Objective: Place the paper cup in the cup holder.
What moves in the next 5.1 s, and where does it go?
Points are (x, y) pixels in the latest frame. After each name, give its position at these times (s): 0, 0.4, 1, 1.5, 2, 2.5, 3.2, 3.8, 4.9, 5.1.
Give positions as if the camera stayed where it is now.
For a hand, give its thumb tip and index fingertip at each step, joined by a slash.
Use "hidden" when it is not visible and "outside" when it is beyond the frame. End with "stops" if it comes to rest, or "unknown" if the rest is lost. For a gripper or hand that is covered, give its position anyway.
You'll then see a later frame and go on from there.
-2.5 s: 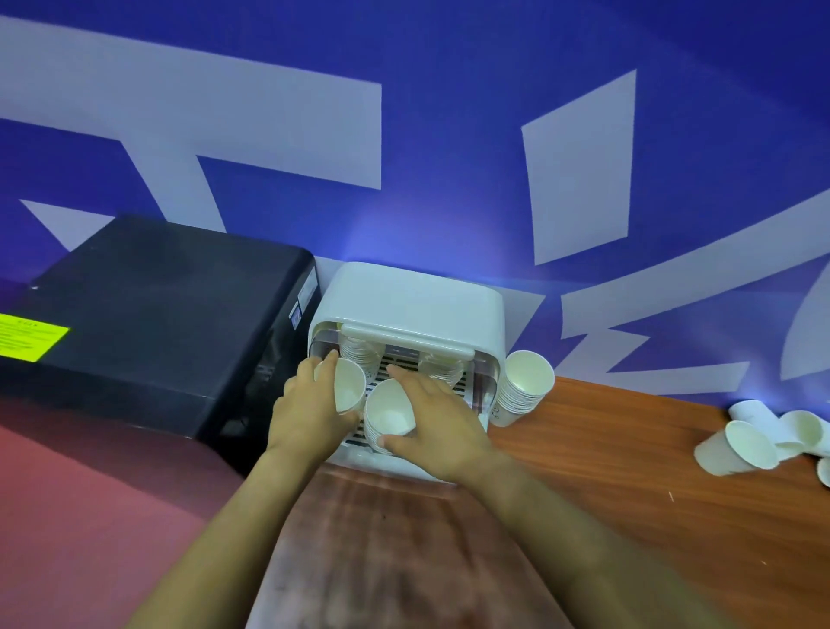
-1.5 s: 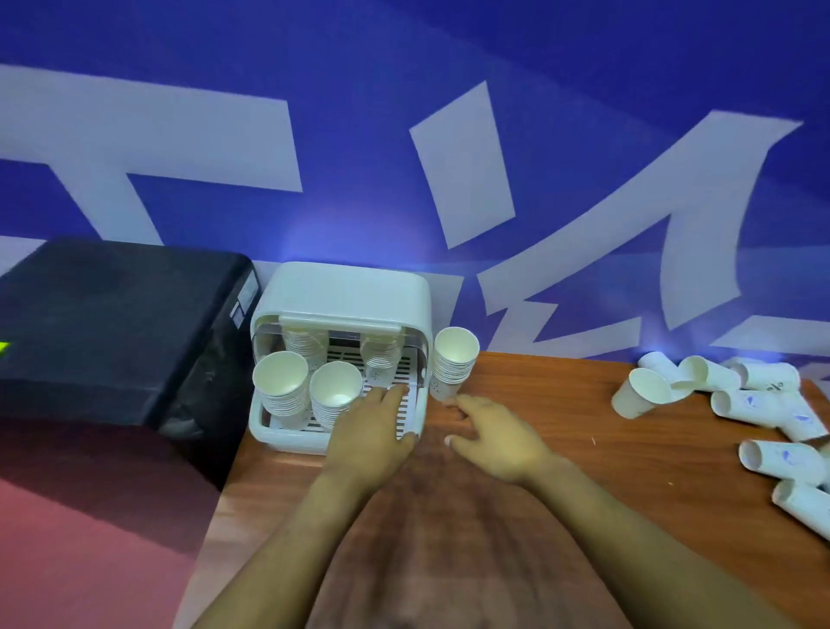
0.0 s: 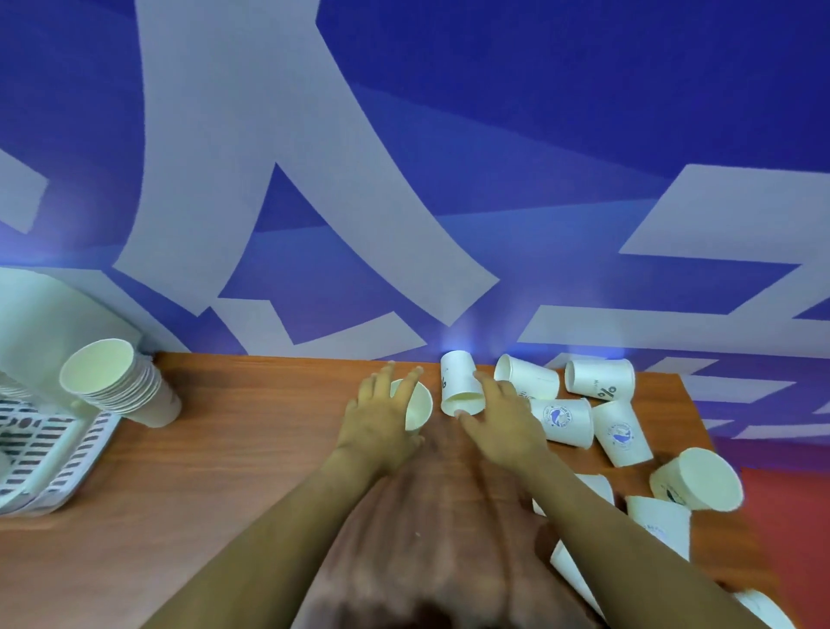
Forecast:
white paper cup: (410, 405) (412, 402) (313, 471) (12, 495) outside outside outside outside stops
white paper cup with percent sign: (460, 383) (451, 378) (395, 441) (117, 490) outside outside outside stops
left hand: (424, 432)/(417, 363) (419, 412)/(414, 370) (319, 501)/(309, 438) outside outside outside outside outside outside outside
right hand: (458, 407)/(476, 369) (431, 392)/(465, 365) (383, 479)/(412, 423) (54, 532)/(120, 432) outside outside outside outside outside outside

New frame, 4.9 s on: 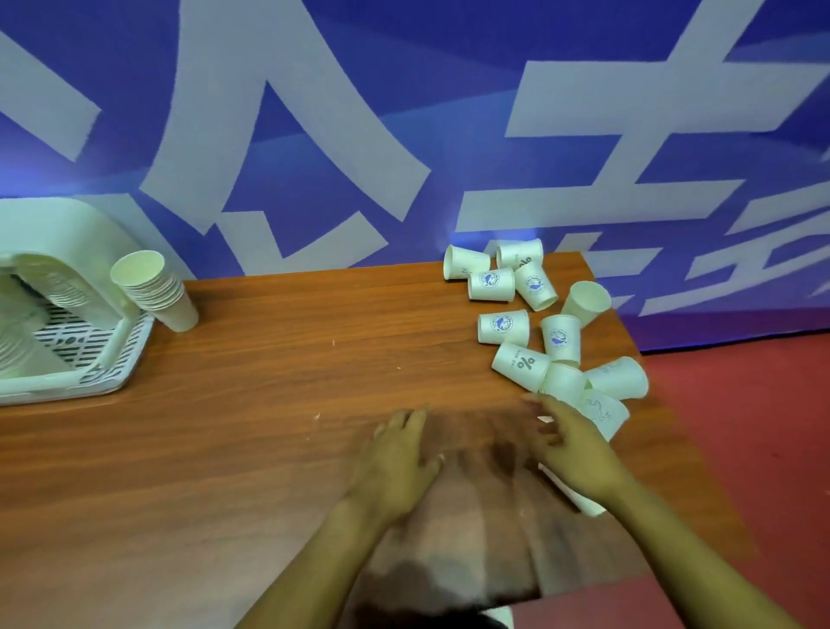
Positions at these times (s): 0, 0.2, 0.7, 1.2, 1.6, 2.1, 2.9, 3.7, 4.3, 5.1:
white paper cup with black lettering: (575, 490) (575, 490) (580, 481) (540, 466) (417, 431) (211, 397) (10, 362) outside outside hidden
white paper cup with black lettering: (600, 414) (600, 414) (608, 420) (595, 436) (513, 439) (305, 397) (133, 369) (146, 365) outside (70, 337)
left hand: (442, 455)/(432, 400) (486, 471)/(494, 405) (562, 481)/(587, 436) (540, 488)/(528, 427) (431, 463)/(402, 413) (218, 407)/(184, 362) (8, 371)/outside (93, 354)/(92, 316) outside outside
right hand: (525, 438)/(518, 401) (605, 437)/(585, 391) (631, 433)/(595, 389) (606, 448)/(586, 408) (520, 453)/(524, 417) (300, 414)/(314, 351) (122, 379)/(148, 329) (127, 375)/(161, 330) outside (45, 363)/(76, 320)

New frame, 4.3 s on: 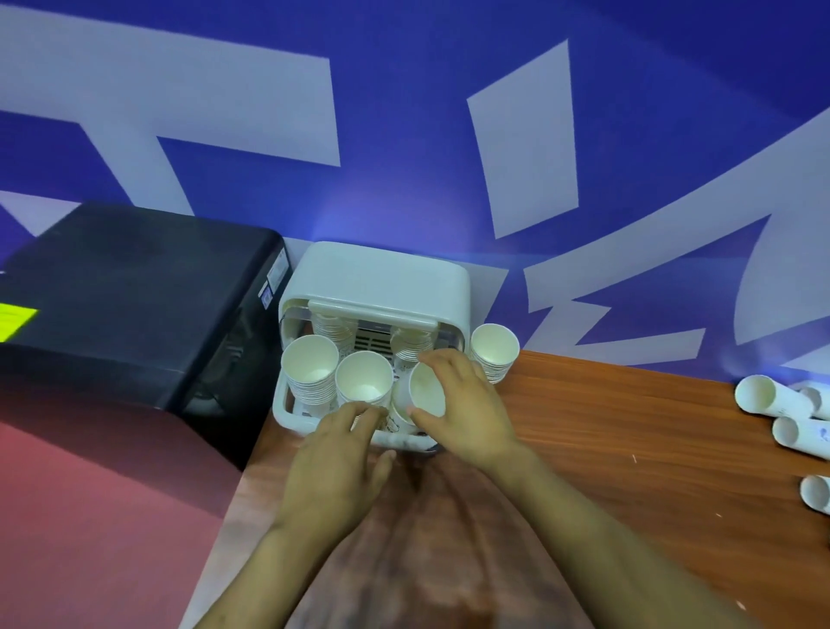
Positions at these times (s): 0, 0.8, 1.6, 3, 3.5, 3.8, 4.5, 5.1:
white paper cup with percent sign: outside outside outside outside outside (755, 533) (623, 501) (438, 399)
white HELLO paper cup: outside outside outside outside outside outside (750, 538) (555, 479)
left hand: (392, 457)/(388, 419) (411, 440)/(406, 396) (783, 611)/(756, 551) outside outside (808, 586)/(769, 481) (656, 533)/(623, 451) (453, 422)/(442, 363)
right hand: (409, 405)/(417, 353) (445, 439)/(456, 393) outside/(820, 594) outside outside outside (758, 552)/(733, 476) (543, 486)/(546, 422)

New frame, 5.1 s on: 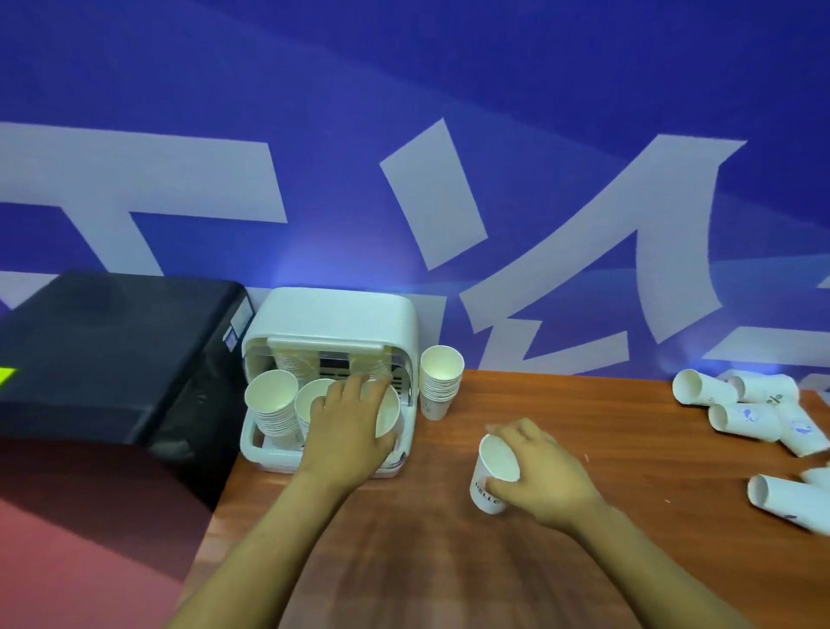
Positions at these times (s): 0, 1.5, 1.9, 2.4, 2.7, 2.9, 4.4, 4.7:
white paper cup with percent sign: (384, 411) (357, 418) hidden hidden hidden hidden hidden hidden
white HELLO paper cup: (495, 473) (374, 401) (374, 426) (381, 415) stops
white paper cup with blue logo: (790, 501) (790, 501) (790, 501) (790, 501) (790, 501) (790, 501) (787, 502) (770, 506)
white paper cup with blue logo: outside outside outside outside outside outside outside (817, 499)
left hand: (396, 428)/(385, 379) (345, 457)/(331, 388) (342, 464)/(327, 391) (433, 477)/(430, 437) (546, 537)/(536, 485) (667, 595)/(643, 534) outside outside/(812, 471)
right hand: (481, 478)/(482, 422) (357, 414)/(362, 373) (360, 446)/(368, 391) (509, 532)/(507, 488) (627, 566)/(610, 519) (738, 601)/(708, 546) outside outside

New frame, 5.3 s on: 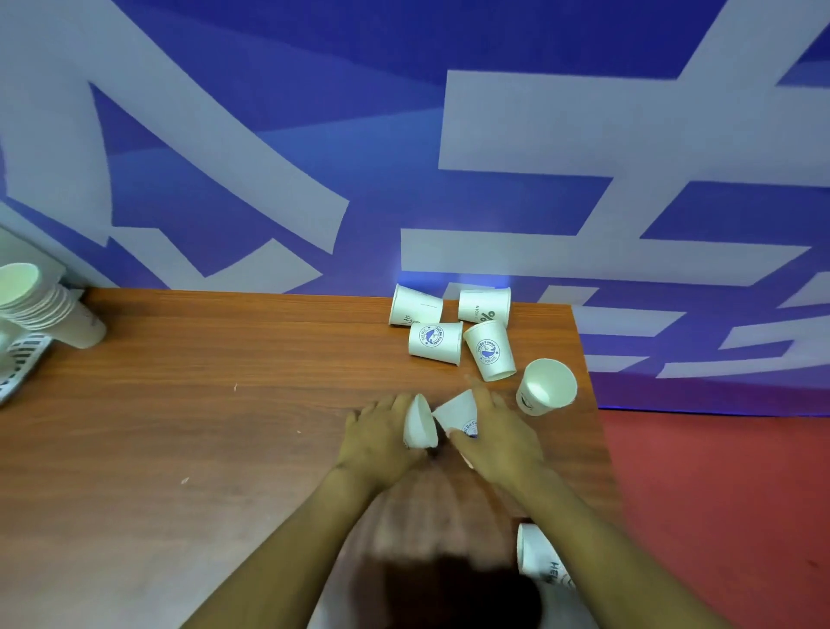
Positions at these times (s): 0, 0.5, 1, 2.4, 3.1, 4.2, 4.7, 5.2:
white paper cup with blue logo: (416, 423) (281, 447) (108, 443) outside outside outside hidden hidden
white paper cup with blue logo: (460, 416) (372, 449) (190, 453) outside (0, 378) outside outside outside
left hand: (427, 448)/(416, 393) (275, 498)/(263, 440) (55, 505)/(49, 427) outside outside outside outside outside
right hand: (452, 425)/(470, 371) (351, 488)/(367, 403) (135, 500)/(171, 418) outside outside outside outside outside

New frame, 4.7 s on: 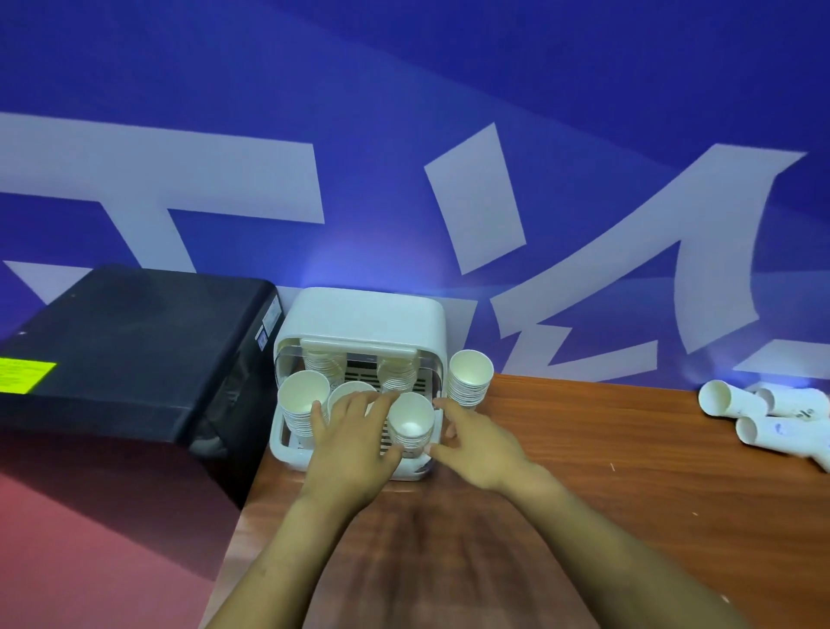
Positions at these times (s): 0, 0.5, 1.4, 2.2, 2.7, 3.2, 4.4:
left hand: (399, 433)/(396, 379) (525, 486)/(515, 428) (824, 568)/(789, 509) outside outside outside outside
right hand: (428, 441)/(430, 393) (574, 514)/(565, 480) outside outside outside outside outside

